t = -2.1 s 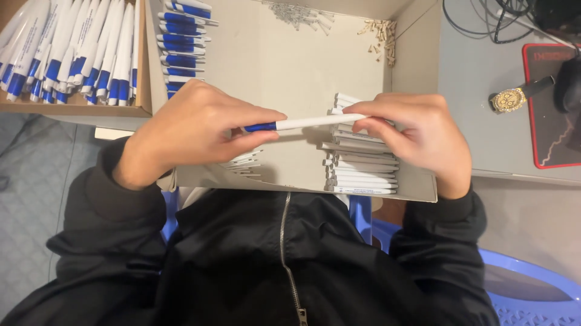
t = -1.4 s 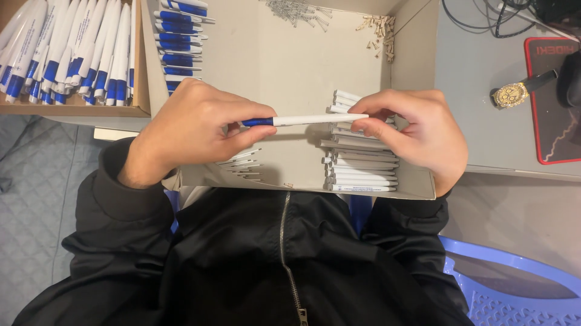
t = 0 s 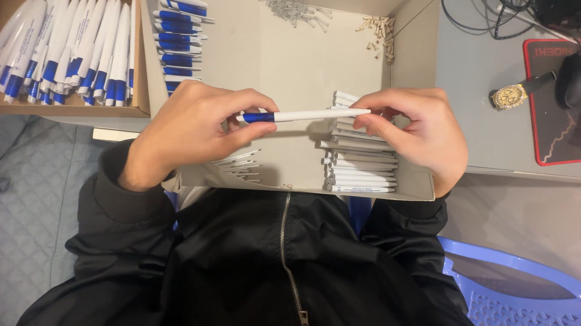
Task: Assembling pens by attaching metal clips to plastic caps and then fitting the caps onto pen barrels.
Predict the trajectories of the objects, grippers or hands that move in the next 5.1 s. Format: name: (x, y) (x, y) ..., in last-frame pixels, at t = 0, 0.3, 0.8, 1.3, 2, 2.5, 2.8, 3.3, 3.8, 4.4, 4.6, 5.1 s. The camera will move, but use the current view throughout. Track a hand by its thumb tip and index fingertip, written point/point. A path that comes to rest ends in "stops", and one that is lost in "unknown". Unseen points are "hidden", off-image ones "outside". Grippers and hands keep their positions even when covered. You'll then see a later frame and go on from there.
left hand: (272, 129)/(272, 116) (275, 140)/(267, 120) (270, 126)/(274, 111) (271, 127)/(273, 110) (274, 130)/(274, 114) (271, 126)/(279, 109) stops
right hand: (360, 113)/(354, 115) (359, 114)/(355, 123) (364, 109)/(359, 119) (363, 111)/(356, 105) (365, 110)/(358, 115) (371, 101)/(364, 113) (374, 100)/(367, 120) (360, 113)/(363, 120) (365, 110)/(362, 126) (365, 112)/(362, 131) (362, 116)/(357, 121) (364, 111)/(362, 133)

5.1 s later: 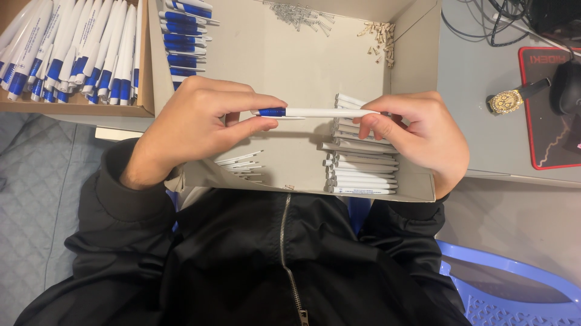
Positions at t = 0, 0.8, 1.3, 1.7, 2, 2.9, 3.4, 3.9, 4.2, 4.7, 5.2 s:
right hand: (367, 113)/(364, 134) (365, 116)/(361, 123) (367, 115)/(361, 119) (368, 113)/(361, 127) (368, 114)/(361, 125) (366, 118)/(358, 124) (368, 117)/(364, 142) (364, 120)/(361, 138) (367, 120)/(358, 132) (364, 121)/(361, 144) (361, 124)/(359, 140)

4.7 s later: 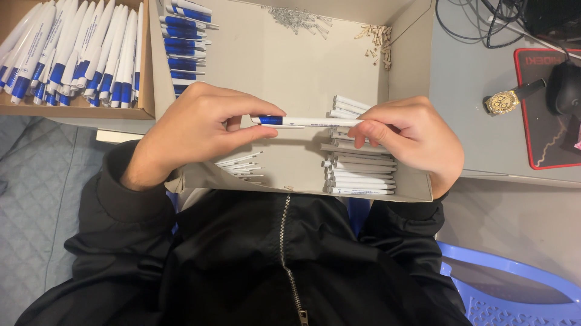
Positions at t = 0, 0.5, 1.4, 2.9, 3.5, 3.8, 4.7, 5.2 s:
white pen with blue cap: (312, 121) (313, 122) (312, 127) (66, 48) hidden hidden hidden hidden
left hand: (274, 134)/(279, 118) (273, 132)/(279, 120) (274, 137)/(281, 120) (78, 87)/(69, 61) (222, 108)/(208, 127) (243, 170)/(228, 150) (284, 122)/(280, 125) (281, 25)/(281, 31)
right hand: (361, 122)/(359, 146) (358, 126)/(357, 141) (362, 125)/(363, 149) (362, 133)/(350, 140) (352, 147)/(345, 153) (347, 150)/(365, 159) (355, 146)/(354, 153) (351, 146)/(350, 152)

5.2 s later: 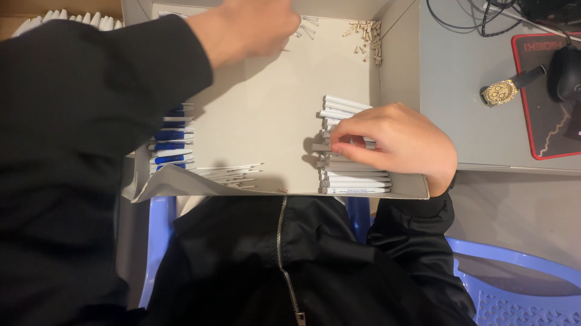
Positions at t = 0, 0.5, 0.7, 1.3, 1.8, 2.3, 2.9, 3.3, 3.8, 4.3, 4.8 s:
thin white ink refill: (282, 50) (291, 46) (291, 47) (293, 51) (309, 58) (323, 134) (308, 105) (315, 112) (315, 116) (320, 123) (284, 99)
small metal spring: hidden hidden hidden hidden (325, 59) (335, 138) (340, 116) (334, 117) (332, 118) (331, 123) (291, 98)
left hand: (267, 25)/(267, 31) (263, 23)/(265, 31) (268, 22)/(269, 28) (273, 21)/(274, 26) (315, 69)/(311, 60) (320, 137)/(313, 128) (289, 112)/(313, 112) (290, 121)/(314, 124) (290, 121)/(307, 135) (319, 130)/(323, 127) (283, 104)/(289, 93)
right hand: (338, 144)/(338, 150) (339, 145)/(335, 148) (338, 145)/(335, 149) (337, 145)/(332, 146) (340, 132)/(335, 130) (339, 140)/(335, 142) (350, 113)/(345, 123) (348, 116)/(341, 123) (346, 118)/(339, 126) (345, 124)/(342, 131) (349, 105)/(349, 120)

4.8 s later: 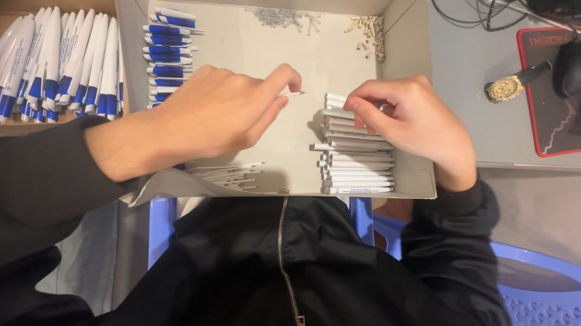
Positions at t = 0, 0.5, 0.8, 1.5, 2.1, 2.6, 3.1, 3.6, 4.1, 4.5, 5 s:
thin white ink refill: (284, 94) (268, 94) (274, 98) (285, 98) (283, 105) hidden hidden hidden hidden hidden hidden
small metal spring: (292, 93) (277, 94) (281, 97) (292, 98) hidden hidden hidden hidden hidden hidden hidden
white pen barrel: (339, 98) (339, 98) (339, 95) (321, 99) (312, 108) (301, 118) (292, 113) (283, 113) (277, 104) (274, 106) (281, 108)
left hand: (284, 100)/(289, 88) (265, 97)/(254, 95) (266, 103)/(253, 100) (272, 104)/(261, 103) (247, 108)/(253, 114) (278, 125)/(269, 119) (245, 92)/(248, 108) (243, 96)/(256, 106) (257, 102)/(288, 98) (257, 101)/(299, 90) (249, 97)/(291, 83)
right hand: (352, 100)/(351, 116) (352, 96)/(352, 98) (357, 91)/(366, 98) (329, 107)/(329, 100) (323, 115)/(326, 113) (312, 125)/(312, 121) (376, 38)/(373, 47) (371, 44)/(384, 44) (365, 45)/(368, 51) (366, 44)/(365, 55) (359, 74)/(361, 81)

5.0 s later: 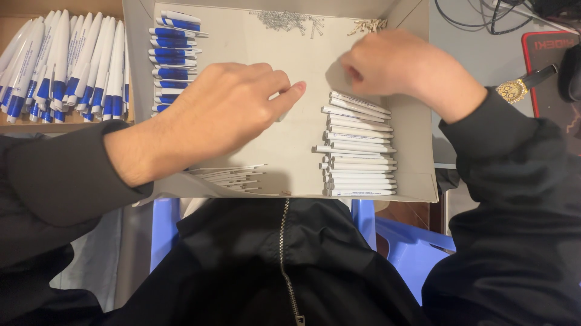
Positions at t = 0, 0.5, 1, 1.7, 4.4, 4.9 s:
small cream plastic plunger: (352, 74) (349, 68) (304, 93) (296, 95) hidden (308, 91)
left hand: (252, 98)/(293, 85) (291, 101)/(298, 93) (294, 105)/(297, 98) (290, 103)/(290, 101) unknown
right hand: (362, 77)/(363, 84) (341, 71)/(345, 75) (321, 98)/(309, 93) (312, 92)/(304, 95) (307, 97)/(292, 88) (304, 104)/(302, 95)

